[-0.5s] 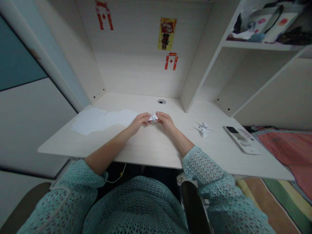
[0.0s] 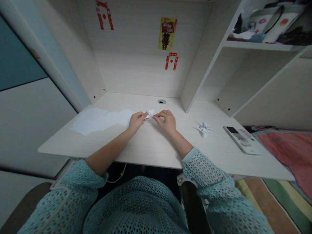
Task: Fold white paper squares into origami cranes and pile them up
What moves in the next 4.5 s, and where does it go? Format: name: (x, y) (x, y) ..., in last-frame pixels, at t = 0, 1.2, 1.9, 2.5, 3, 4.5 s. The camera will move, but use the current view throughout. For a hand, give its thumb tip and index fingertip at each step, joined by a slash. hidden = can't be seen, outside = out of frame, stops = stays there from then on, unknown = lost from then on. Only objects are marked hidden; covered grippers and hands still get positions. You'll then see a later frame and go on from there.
white origami crane: (150, 115) (153, 124) (169, 122) (198, 132) stops
left hand: (149, 113)/(147, 119) (150, 120)/(149, 124) (148, 116)/(148, 119) (149, 118)/(148, 121) (149, 118)/(148, 121) (132, 116)/(128, 113)
right hand: (154, 117)/(155, 118) (154, 121)/(152, 119) (175, 120)/(176, 120) (204, 131)/(204, 131) (198, 123)/(198, 121) (149, 121)/(148, 118)

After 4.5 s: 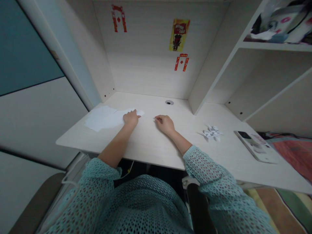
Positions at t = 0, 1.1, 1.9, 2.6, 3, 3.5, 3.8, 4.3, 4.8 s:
white paper square: (138, 114) (156, 116) (156, 112) (157, 108) (157, 110) (155, 113) (155, 115) stops
left hand: (140, 115)/(136, 112) (156, 119)/(157, 107) (153, 113)/(152, 108) (152, 110)/(149, 107) (155, 113)/(151, 109) (154, 112)/(153, 113) stops
right hand: (156, 120)/(155, 118) (159, 114)/(160, 113) (163, 113)/(163, 112) (164, 112)/(163, 111) (163, 112)/(163, 110) (161, 115)/(161, 109) (159, 115)/(158, 110) stops

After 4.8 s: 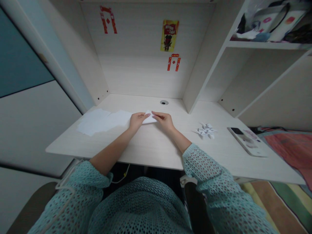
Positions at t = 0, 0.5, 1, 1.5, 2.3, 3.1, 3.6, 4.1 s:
left hand: (151, 115)/(149, 116) (151, 114)/(149, 115) (145, 110)/(145, 111) (146, 110)/(145, 112) (152, 115)/(150, 118) (150, 114)/(147, 117) (151, 114)/(147, 117) (154, 118)/(151, 122)
right hand: (153, 117)/(152, 113) (153, 117)/(152, 112) (155, 115)/(154, 112) (157, 114)/(157, 112) (152, 115)/(154, 120) (154, 116)/(154, 121) (152, 117)/(156, 121) (154, 115)/(157, 120)

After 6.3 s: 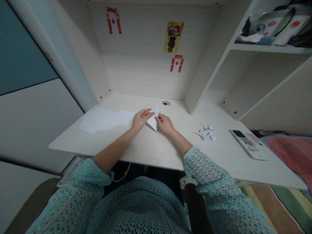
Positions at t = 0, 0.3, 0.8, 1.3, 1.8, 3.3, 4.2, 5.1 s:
white paper square: (154, 120) (151, 124) (149, 121) (142, 115) (143, 115) (144, 116) (145, 116) (155, 114)
left hand: (154, 114)/(152, 110) (154, 116)/(152, 119) (150, 112)/(150, 115) (142, 107)/(142, 109) (142, 107)/(142, 110) (142, 107)/(141, 113) (145, 110)/(145, 114) (149, 113)/(149, 115)
right hand: (156, 117)/(154, 119) (152, 119)/(152, 123) (152, 118)/(152, 124) (151, 122)/(151, 127) (152, 122)/(152, 127) (155, 118)/(154, 113) (151, 122)/(148, 120) (163, 111)/(163, 113)

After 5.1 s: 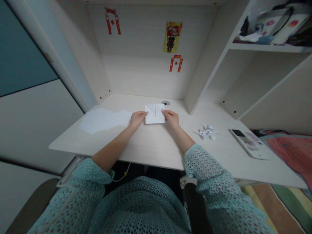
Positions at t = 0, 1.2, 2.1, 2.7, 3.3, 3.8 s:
white paper square: (155, 114) (150, 119) (152, 116) stops
right hand: (163, 111)/(162, 113) (157, 125)/(153, 117) (158, 113)/(158, 112) (158, 113)/(159, 112) (158, 113)/(159, 110) (156, 115)/(156, 111)

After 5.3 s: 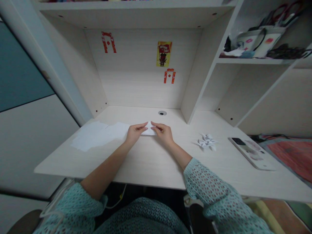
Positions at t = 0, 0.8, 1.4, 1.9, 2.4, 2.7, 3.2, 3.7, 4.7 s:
left hand: (149, 128)/(148, 123) (148, 127)/(146, 123) (148, 126)/(148, 123) (148, 127)/(148, 123) (147, 125)/(146, 122) (146, 124)/(146, 121) (149, 126)/(149, 124) (144, 122)/(145, 125) (152, 130)/(152, 131)
right hand: (152, 128)/(151, 123) (152, 128)/(151, 124) (152, 128)/(151, 123) (152, 127)/(151, 123) (153, 126)/(157, 118) (149, 127)/(149, 128) (149, 129)/(151, 130) (149, 128)/(151, 133) (152, 127)/(153, 131)

